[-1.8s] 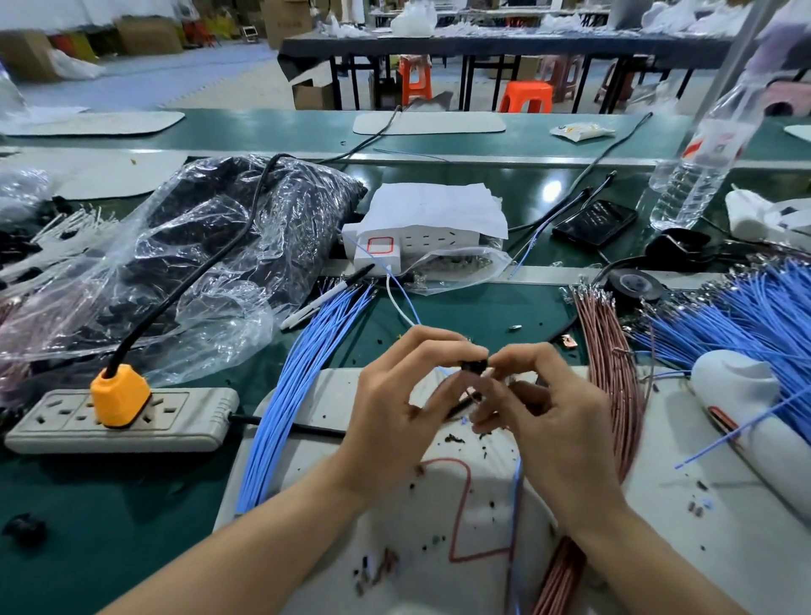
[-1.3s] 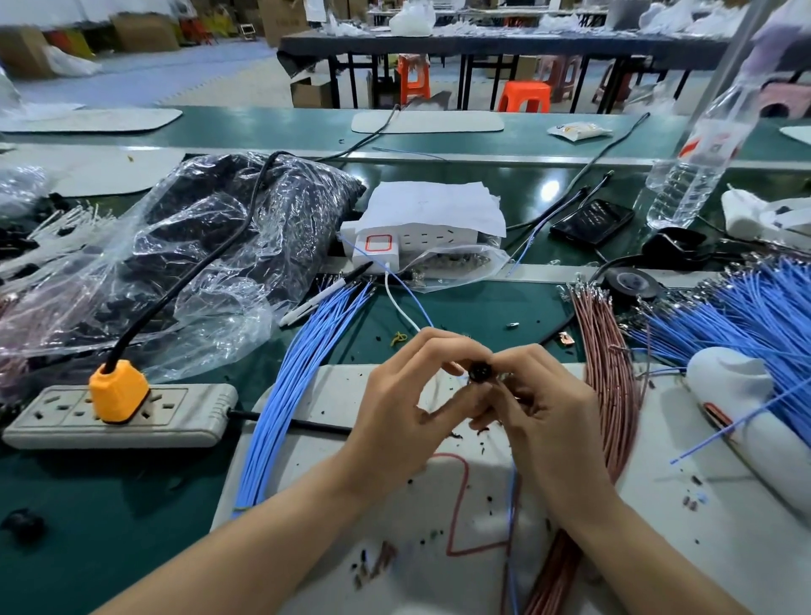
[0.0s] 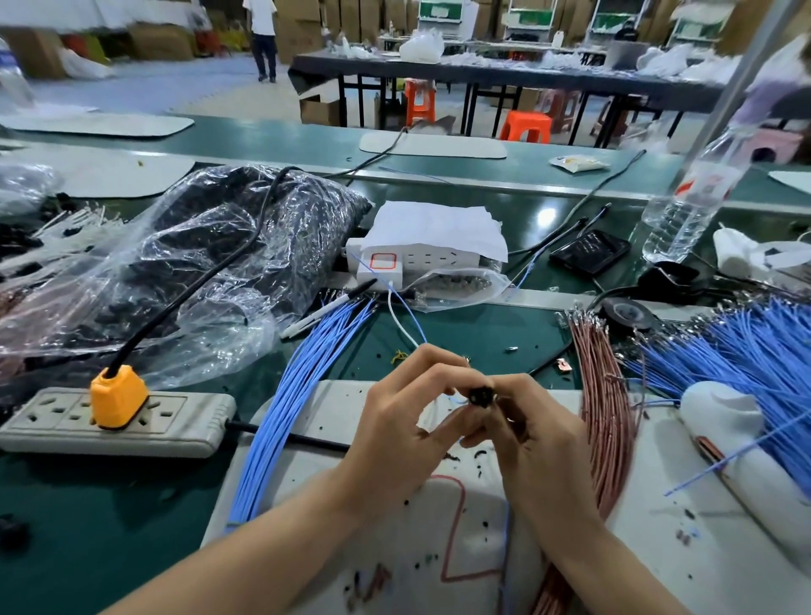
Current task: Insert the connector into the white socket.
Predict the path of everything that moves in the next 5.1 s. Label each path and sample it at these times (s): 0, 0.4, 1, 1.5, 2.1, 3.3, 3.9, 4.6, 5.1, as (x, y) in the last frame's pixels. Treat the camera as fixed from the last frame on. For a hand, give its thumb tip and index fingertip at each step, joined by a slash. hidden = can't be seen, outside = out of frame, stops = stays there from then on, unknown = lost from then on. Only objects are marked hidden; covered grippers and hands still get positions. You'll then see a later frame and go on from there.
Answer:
black connector with blue and brown wires: (480, 396) (478, 399) (479, 402) (478, 391) (477, 390) (480, 401) (486, 410) (490, 405) (604, 330)
left hand: (480, 395)/(478, 376) (482, 399)/(484, 376) (486, 400)/(487, 380) (479, 392)/(497, 373) (472, 402)/(485, 376) (490, 413)/(495, 394) (491, 419)/(494, 408) (486, 412)/(496, 404) (480, 388)/(489, 335)
right hand: (477, 394)/(471, 391) (475, 401)/(464, 393) (466, 408)/(474, 417) (499, 382)/(502, 380) (500, 382)/(502, 367) (495, 404)/(502, 393) (502, 425)/(509, 412) (513, 370)/(446, 406) (634, 333)/(594, 325)

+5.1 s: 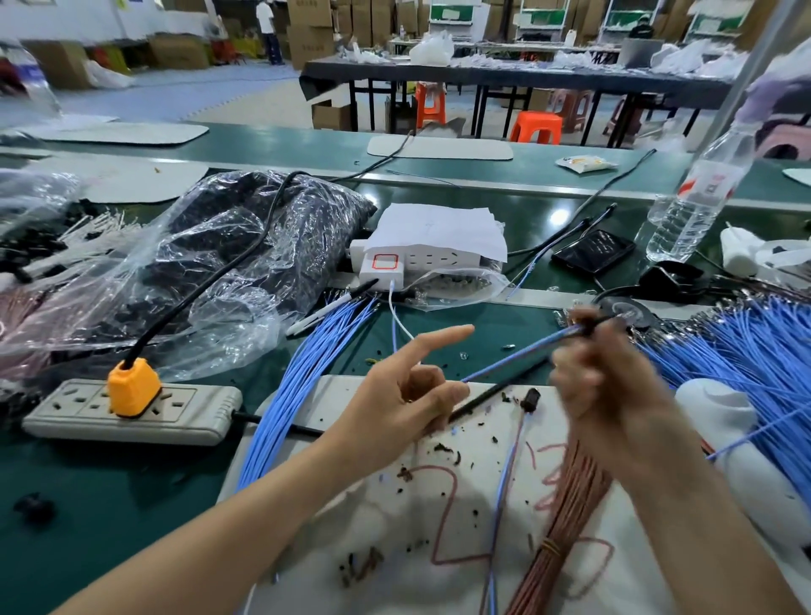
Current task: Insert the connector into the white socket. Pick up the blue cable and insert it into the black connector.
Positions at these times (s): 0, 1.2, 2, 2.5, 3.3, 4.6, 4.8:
black connector with blue and brown wires: (588, 326) (501, 397) (470, 368) stops
single blue cable: hidden hidden hidden hidden (561, 352) (523, 360) (532, 359)
tied bundle of blue cables: (294, 387) (294, 387) (294, 387) (270, 430) (359, 479) (310, 454) (301, 409)
left hand: (469, 382)/(478, 331) (481, 503)/(489, 480) (406, 340)/(409, 338) (352, 312)/(342, 323) (506, 363)/(528, 363) (378, 474)/(330, 491) (343, 477)/(294, 495)
right hand: (610, 327)/(577, 321) (482, 402)/(496, 401) (467, 392)/(467, 343) (478, 389)/(469, 364) (469, 387)/(450, 381) (581, 349)/(586, 349) (611, 356)/(593, 339)

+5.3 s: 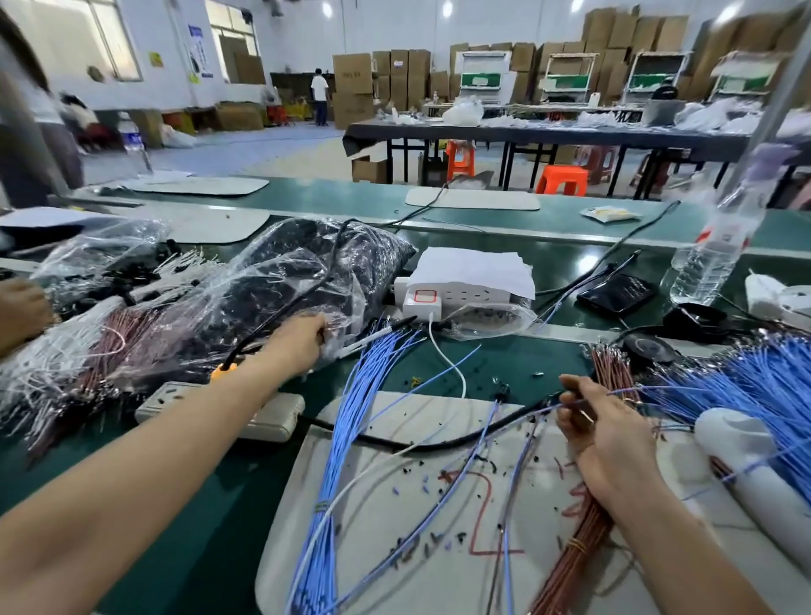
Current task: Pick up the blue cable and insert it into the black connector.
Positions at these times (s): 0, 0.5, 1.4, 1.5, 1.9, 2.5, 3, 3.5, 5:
single blue cable: (608, 392) (627, 388) (616, 389) (608, 382) (608, 379) (624, 387) (621, 391) (626, 410) (641, 421)
left hand: (313, 337)/(320, 334) (303, 338)/(309, 348) (494, 393)/(507, 371) (490, 392)/(502, 367) (495, 397)/(502, 376) (501, 403)/(504, 384) (502, 403)/(503, 384) (502, 403)/(509, 384) (505, 402)/(515, 379)
right hand: (580, 376)/(559, 379) (600, 370)/(573, 392) (559, 384)/(573, 378) (555, 381)/(572, 368) (574, 371)/(572, 360) (588, 377)/(584, 359) (581, 374)/(578, 358) (571, 378)/(565, 357) (563, 374)/(555, 365)

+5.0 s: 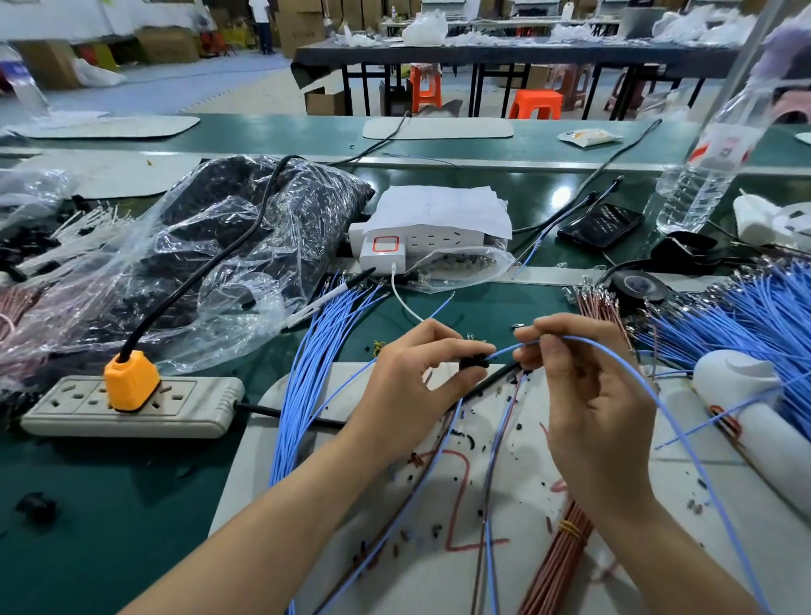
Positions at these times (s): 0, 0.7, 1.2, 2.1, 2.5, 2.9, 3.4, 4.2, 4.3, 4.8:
black connector: (473, 363) (479, 353) (481, 359) (484, 369) (489, 366) (490, 372) (679, 327) (500, 365) stops
single blue cable: (649, 388) (622, 417) (620, 420) (620, 422) (617, 414) (605, 410) (511, 304) (381, 310) (386, 311) (393, 310)
left hand: (481, 367)/(492, 340) (469, 353)/(491, 334) (469, 358)/(497, 330) (484, 364)/(465, 360) (473, 371)/(487, 354) (475, 368)/(475, 354) (348, 311)/(364, 294) (477, 372)/(482, 365) (477, 372)/(481, 367) (477, 371)/(476, 358)
right hand: (550, 333)/(541, 324) (525, 341)/(510, 348) (523, 340)/(512, 344) (494, 362)/(481, 347) (523, 334)/(481, 341) (491, 364)/(497, 351) (686, 314)/(696, 322) (484, 368)/(495, 352) (485, 368)/(499, 352) (479, 369)/(493, 357)

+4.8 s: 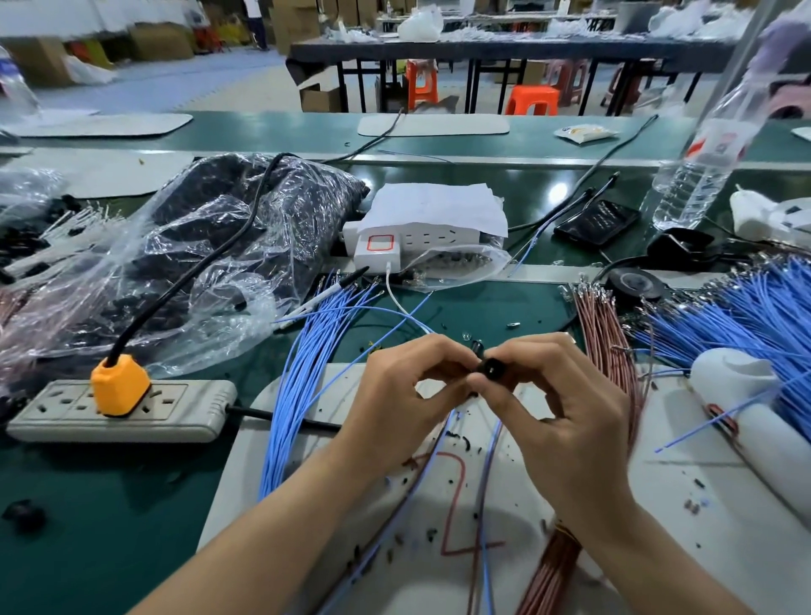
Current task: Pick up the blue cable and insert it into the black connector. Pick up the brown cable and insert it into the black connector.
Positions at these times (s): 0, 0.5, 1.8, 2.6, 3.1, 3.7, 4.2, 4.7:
black connector: (492, 368) (490, 371) (466, 347) (463, 350) (460, 347) (462, 345) (387, 294) (437, 325)
single blue cable: (387, 311) (394, 309) (398, 301) (411, 299) (416, 300) (422, 295) (440, 347) (403, 300)
single brown cable: hidden hidden hidden hidden (606, 361) (568, 353) (471, 349) (497, 327)
tied bundle of brown cables: (618, 380) (618, 380) (618, 380) (618, 380) (618, 380) (618, 380) (579, 469) (565, 471)
left hand: (473, 372)/(471, 359) (471, 370)/(476, 361) (477, 364)/(485, 348) (467, 366)/(485, 358) (468, 362)/(484, 352) (470, 367)/(487, 344) (398, 310)/(425, 301) (457, 345)/(468, 336)
right hand: (475, 370)/(488, 357) (477, 374)/(483, 355) (656, 375)/(656, 386) (623, 334)/(635, 333) (612, 359)/(617, 334) (558, 338)/(528, 331) (502, 409)/(512, 424) (518, 370)/(534, 390)

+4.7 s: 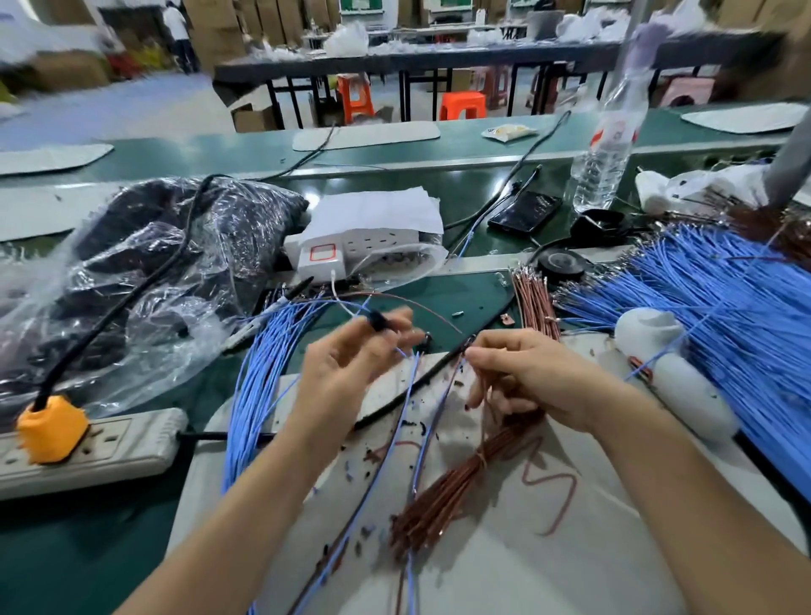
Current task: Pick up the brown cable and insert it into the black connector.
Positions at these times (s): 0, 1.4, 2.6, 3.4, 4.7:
black connector: (378, 321) (425, 362) (428, 360) (393, 327) (380, 325)
single blue cable: (342, 302) (372, 286) (366, 283) (371, 274) (371, 284)
single brown cable: (437, 317) (524, 272) (477, 302) (414, 273) (427, 421)
tied bundle of brown cables: (509, 437) (489, 445) stops
left hand: (398, 338)/(408, 328) (429, 375)/(441, 348) (436, 369)/(442, 334) (401, 331)/(402, 319) (386, 321)/(391, 302)
right hand: (462, 354)/(477, 370) (495, 298)/(474, 290) (438, 332)/(417, 317) (412, 381)/(408, 339) (409, 381)/(402, 382)

